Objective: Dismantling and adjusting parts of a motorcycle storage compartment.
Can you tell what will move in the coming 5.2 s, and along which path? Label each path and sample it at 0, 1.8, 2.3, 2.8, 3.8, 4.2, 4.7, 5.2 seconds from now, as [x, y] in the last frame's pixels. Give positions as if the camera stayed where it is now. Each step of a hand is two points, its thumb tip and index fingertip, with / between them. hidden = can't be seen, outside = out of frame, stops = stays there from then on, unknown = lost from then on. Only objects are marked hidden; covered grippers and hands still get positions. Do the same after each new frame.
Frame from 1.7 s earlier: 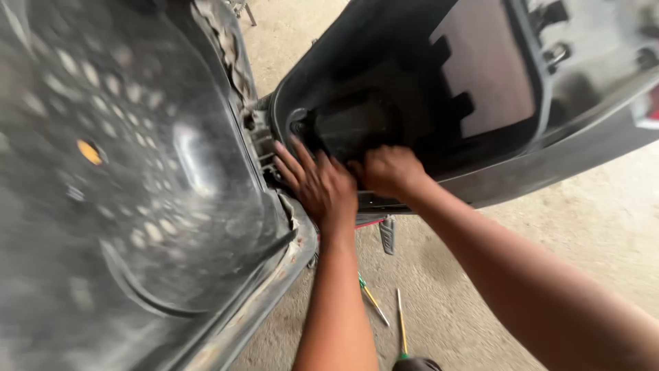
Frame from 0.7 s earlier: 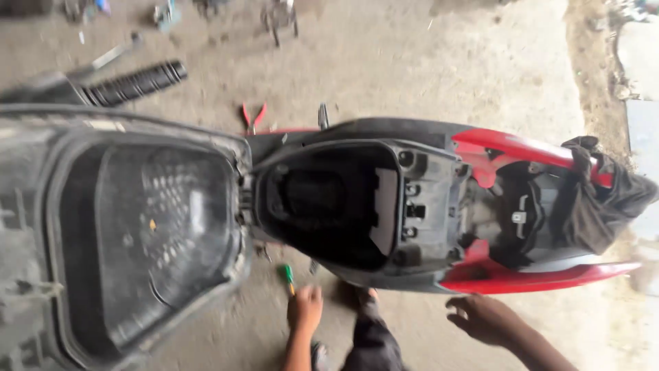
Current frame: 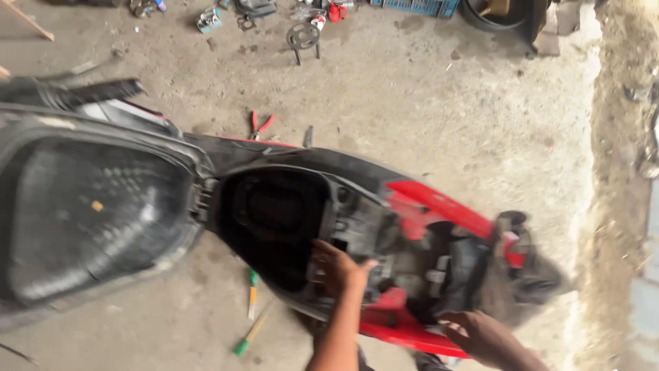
grey plastic cover panel: [255, 6] [255, 6] [255, 6] [255, 6] [255, 6] outside outside outside

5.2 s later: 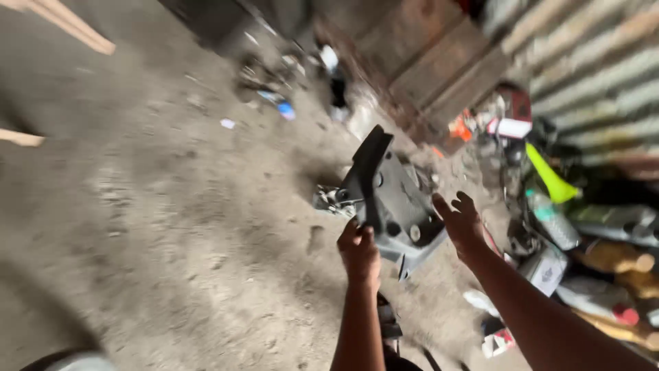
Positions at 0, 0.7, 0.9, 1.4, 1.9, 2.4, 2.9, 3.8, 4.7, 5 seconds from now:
grey plastic cover panel: [396, 204] outside outside outside outside outside outside outside outside outside
left hand: [370, 232]/[372, 227] outside outside unknown
right hand: [434, 202]/[450, 195] outside outside outside outside outside outside outside outside outside

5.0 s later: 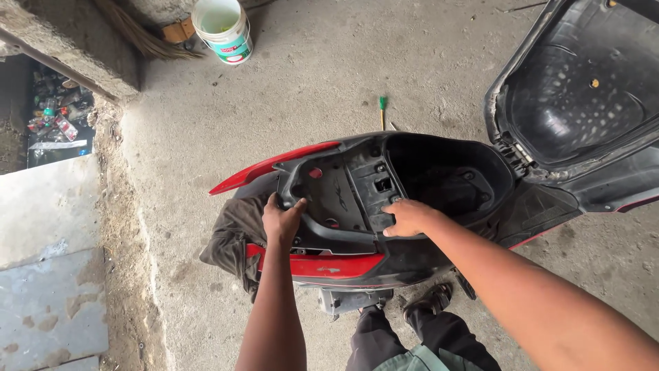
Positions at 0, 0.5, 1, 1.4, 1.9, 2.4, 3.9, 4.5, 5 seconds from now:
grey plastic cover panel: [326, 201] [324, 203] [323, 200] [326, 199] [317, 199] [322, 202] [325, 201] [327, 202] [308, 199]
left hand: [304, 202]/[273, 194] [300, 202]/[275, 194] [296, 202]/[274, 192] [298, 200]/[279, 191] [290, 201]/[271, 192] [297, 205]/[271, 201] [324, 239]/[269, 201] [299, 202]/[295, 216] [280, 207]/[282, 208]
right hand: [385, 235]/[385, 207] [391, 235]/[385, 209] [389, 238]/[381, 223] [396, 238]/[384, 231] [395, 239]/[385, 232] [396, 240]/[384, 230] [367, 236]/[389, 231] [366, 239]/[392, 231] [368, 224]/[395, 230]

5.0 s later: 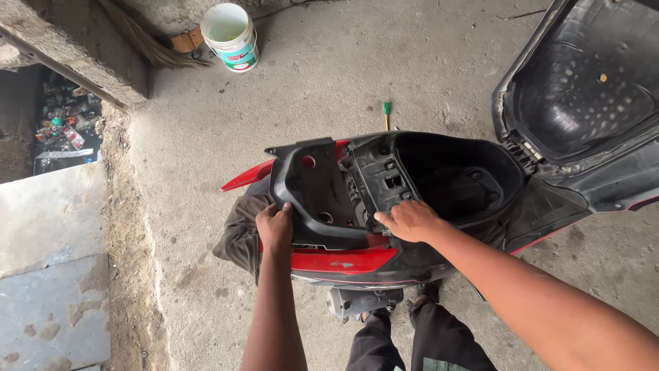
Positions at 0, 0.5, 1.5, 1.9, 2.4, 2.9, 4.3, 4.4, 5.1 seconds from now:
grey plastic cover panel: [317, 194] [328, 197] [335, 194] [310, 189] [333, 192] [330, 194] [322, 201] [320, 198] [334, 196]
left hand: [290, 202]/[291, 203] [295, 205]/[298, 211] [321, 223]/[285, 204] [283, 203]/[281, 194] [301, 211]/[298, 204] [301, 213]/[299, 213] [288, 217]/[287, 224] [286, 220]/[286, 222] [303, 217]/[292, 213]
right hand: [377, 218]/[404, 225] [394, 223]/[400, 225] [375, 240]/[399, 218] [370, 228]/[402, 223] [379, 202]/[404, 217] [380, 201]/[404, 216] [381, 208]/[405, 219] stops

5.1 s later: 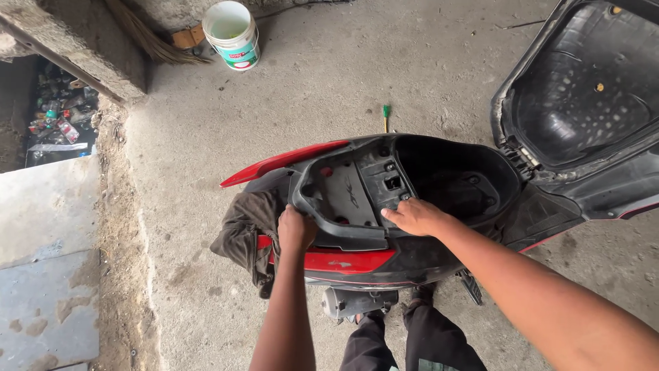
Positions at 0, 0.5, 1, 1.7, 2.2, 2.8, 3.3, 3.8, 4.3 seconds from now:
dark brown rag: [244, 229] [244, 229] [244, 229] [240, 225] [239, 220] [230, 207] stops
left hand: [307, 216]/[295, 212] [347, 242]/[285, 199] [333, 216]/[287, 199] [296, 207]/[280, 195] [286, 222]/[280, 219] [313, 219]/[296, 219] [324, 187]/[301, 163] [313, 189]/[297, 177] [348, 205]/[322, 179]
right hand: [384, 211]/[409, 222] [375, 242]/[395, 220] [396, 245]/[401, 224] [414, 227]/[414, 225] [407, 228]/[413, 227] [400, 227]/[407, 226] [400, 223]/[405, 222] [411, 220]/[410, 220] [387, 217]/[397, 217]

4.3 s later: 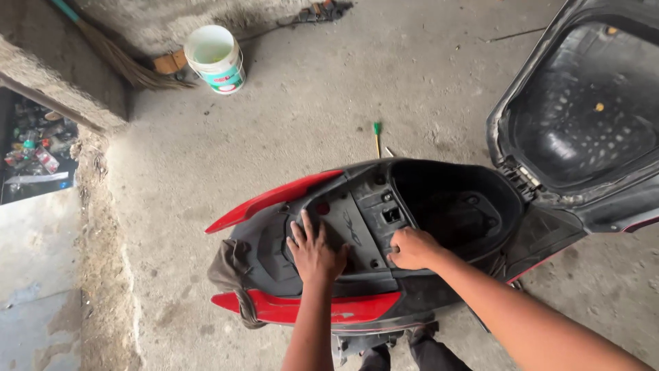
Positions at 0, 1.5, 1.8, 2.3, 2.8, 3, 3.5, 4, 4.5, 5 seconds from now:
grey plastic cover panel: [336, 235] [321, 243] stops
small metal bolt: hidden hidden hidden hidden [354, 189] [331, 199] [326, 197] stops
left hand: [349, 248]/[319, 221] [395, 220]/[375, 194] [386, 232]/[368, 201] [386, 230]/[369, 202] [314, 204]/[311, 197] stops
right hand: [390, 258]/[401, 256] [437, 220]/[438, 215] [425, 218]/[428, 212] [430, 213]/[432, 207] [357, 192]/[353, 185] [333, 200]/[331, 194] [330, 198]/[325, 194] stops

